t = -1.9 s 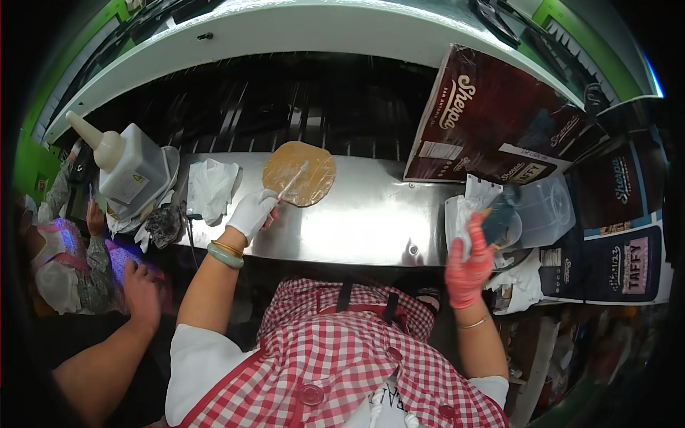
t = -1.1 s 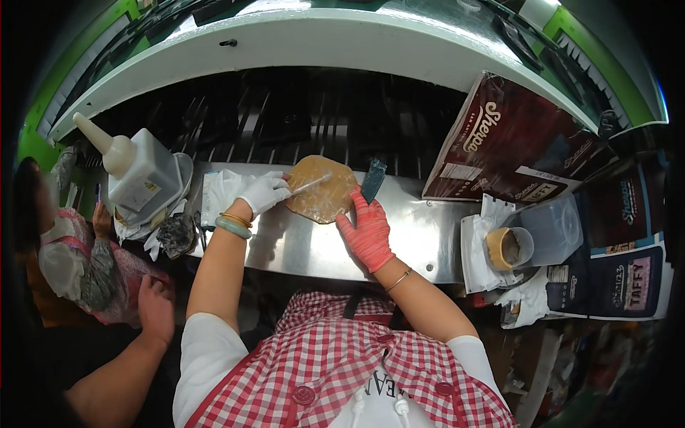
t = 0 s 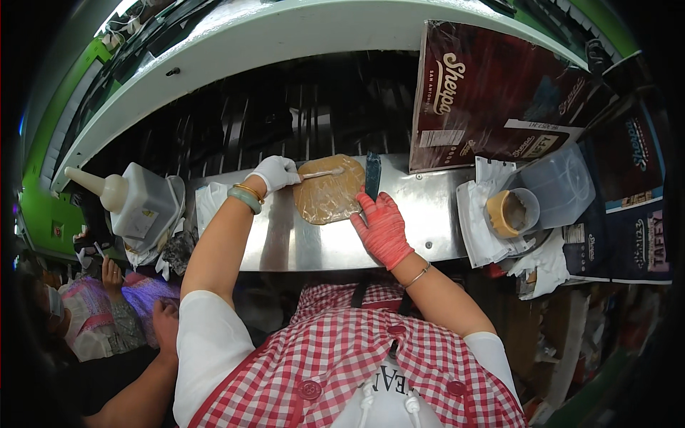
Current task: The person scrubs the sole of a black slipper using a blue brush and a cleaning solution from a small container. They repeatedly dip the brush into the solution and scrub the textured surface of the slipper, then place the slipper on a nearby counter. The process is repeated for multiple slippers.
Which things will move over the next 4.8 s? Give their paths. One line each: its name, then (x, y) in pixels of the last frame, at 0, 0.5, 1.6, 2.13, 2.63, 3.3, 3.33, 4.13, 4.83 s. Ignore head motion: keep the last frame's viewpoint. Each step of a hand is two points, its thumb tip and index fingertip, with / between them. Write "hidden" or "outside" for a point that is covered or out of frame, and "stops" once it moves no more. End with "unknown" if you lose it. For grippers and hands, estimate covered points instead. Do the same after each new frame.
blue brush: (372, 178) (367, 176) (361, 175) (359, 175) (359, 176) (358, 176) (357, 175) (430, 216) (540, 245)
thin pale toothbrush: (320, 173) (315, 173) (300, 180) (296, 176) (289, 183) (281, 190) (277, 189) (323, 204) (303, 220)
left hand: (299, 180)/(291, 182) (298, 183)/(289, 181) (290, 192)/(280, 196) (286, 191)/(284, 199) (282, 200)/(273, 202) (277, 210)/(271, 209) (274, 209)/(269, 209) (325, 198)/(319, 181) outside
right hand: (355, 216)/(361, 195) (350, 216)/(358, 196) (349, 214)/(356, 196) (347, 215)/(354, 196) (349, 214)/(354, 195) (349, 214)/(354, 196) (349, 214)/(354, 196) (422, 255)/(418, 235) (543, 278)/(552, 262)

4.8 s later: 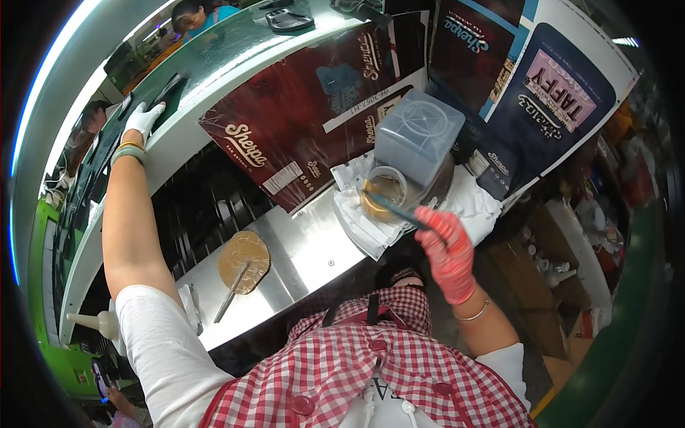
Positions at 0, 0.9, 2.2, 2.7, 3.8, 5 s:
blue brush: (396, 210) (401, 185) (385, 204) (324, 235) (309, 284) (292, 288)
black slipper sole: (164, 98) (299, 264) (300, 245) (302, 242) (309, 245) (324, 299)
left hand: (163, 104)/(144, 103) (299, 307)/(277, 276) (268, 255)/(302, 244) (256, 253)/(307, 239) (261, 243)/(313, 234) (288, 247)/(338, 280)
right hand: (423, 235)/(422, 216) (408, 179)/(411, 173) (418, 184)/(407, 189) (349, 213)/(341, 216) (324, 267)/(319, 266) (292, 265)/(295, 272)

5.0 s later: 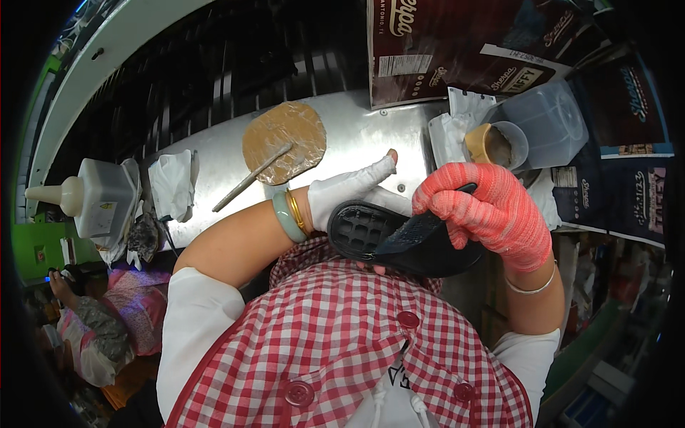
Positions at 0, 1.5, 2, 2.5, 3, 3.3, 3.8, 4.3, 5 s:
blue brush: (415, 230) (475, 186) (498, 171) (503, 171) (461, 217) (444, 236) (430, 224) (438, 228) (469, 226)
black slipper sole: (401, 240) (428, 150) (456, 163) (453, 173) (442, 163) (437, 174) (407, 215) (413, 231) (403, 220)
left hand: (389, 155)/(418, 220) (377, 154)/(425, 157) (408, 179)/(447, 173) (403, 192)/(442, 183) (388, 157)/(430, 171) (385, 150)/(428, 170) (398, 164)/(433, 203) (405, 176)/(419, 227) (387, 170)/(403, 222)
right hand: (440, 199)/(424, 206) (527, 190)/(507, 176) (534, 187)/(521, 167) (539, 177)/(522, 166) (500, 211)/(480, 204) (481, 228)/(465, 220) (465, 196)/(443, 201) (461, 205)/(445, 207) (496, 227)/(486, 215)

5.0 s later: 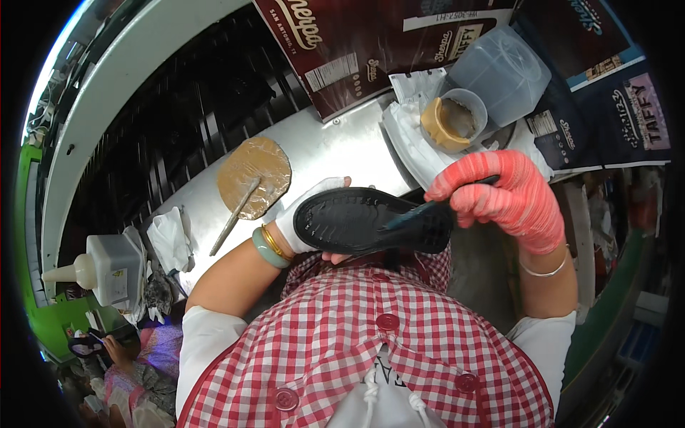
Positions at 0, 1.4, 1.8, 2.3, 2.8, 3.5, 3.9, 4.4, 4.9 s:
blue brush: (420, 213) (501, 127) (473, 122) (471, 134) (419, 161) (401, 216) (394, 235) (382, 242) (363, 239)
black slipper sole: (370, 221) outside stops
black slipper sole: hidden outside (327, 129) (351, 179) (373, 166) (374, 157) (385, 170) (392, 208) (380, 242)
left hand: (343, 178)/(372, 223) (100, 14)/(106, 24) (317, 209)/(293, 146) (299, 183)/(347, 168) (287, 172)/(361, 152) (286, 159)/(367, 139) (316, 165)/(382, 158) (328, 160)/(401, 183) (348, 164)/(409, 215)
right hand: (449, 206)/(438, 196) (527, 130)/(519, 120) (493, 115)/(487, 112) (509, 128)/(497, 126) (462, 146)/(444, 140) (434, 203)/(421, 197) (423, 224)/(413, 213) (412, 212)/(396, 215) (370, 207)/(367, 214)

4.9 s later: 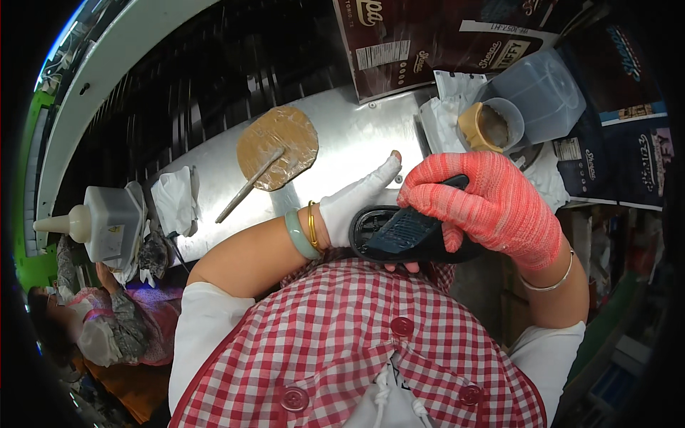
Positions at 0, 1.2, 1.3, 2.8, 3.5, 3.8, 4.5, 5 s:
blue brush: (407, 228) (515, 141) (513, 140) (518, 146) (467, 207) (443, 228) (398, 213) (424, 220)
black slipper sole: (407, 234) (353, 198) (352, 199) (435, 158) (429, 154) (424, 156) (384, 216) (393, 224)
left hand: (389, 149)/(437, 213) (304, 182)/(355, 193) (302, 188)/(353, 200) (399, 208)/(442, 176) (385, 167)/(432, 166) (375, 153)/(418, 157) (383, 172)/(411, 207) (378, 172)/(403, 208)
right hand: (422, 196)/(413, 203) (539, 140)/(532, 135) (535, 138)/(529, 133) (552, 155)/(539, 138) (505, 201)/(486, 193) (477, 219)/(461, 212) (415, 184)/(403, 193) (442, 198)/(430, 204)

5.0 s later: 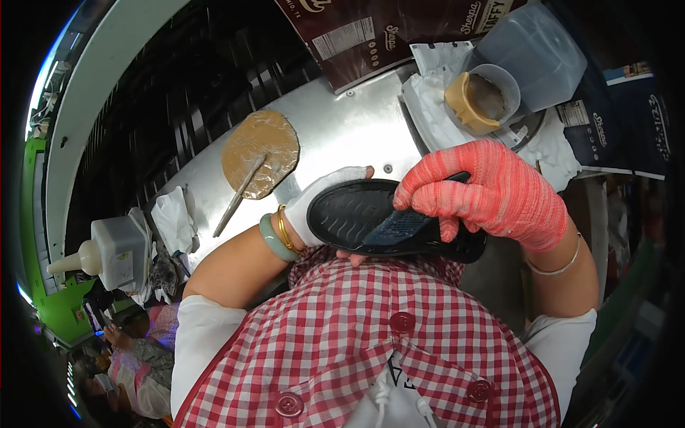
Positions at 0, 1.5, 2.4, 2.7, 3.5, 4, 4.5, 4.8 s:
blue brush: (401, 224) (583, 114) (522, 112) (506, 102) (432, 151) (416, 197) (399, 234) (393, 239)
black slipper sole: hidden hidden hidden (329, 129) (374, 155) (378, 148) (380, 153) (393, 176)
right hand: (418, 198)/(409, 202) (616, 194)/(607, 147) (544, 112)/(534, 106) (531, 97)/(520, 95) (482, 136)/(458, 127) (450, 185)/(435, 179) (422, 234)/(417, 219) (421, 230)/(409, 217)

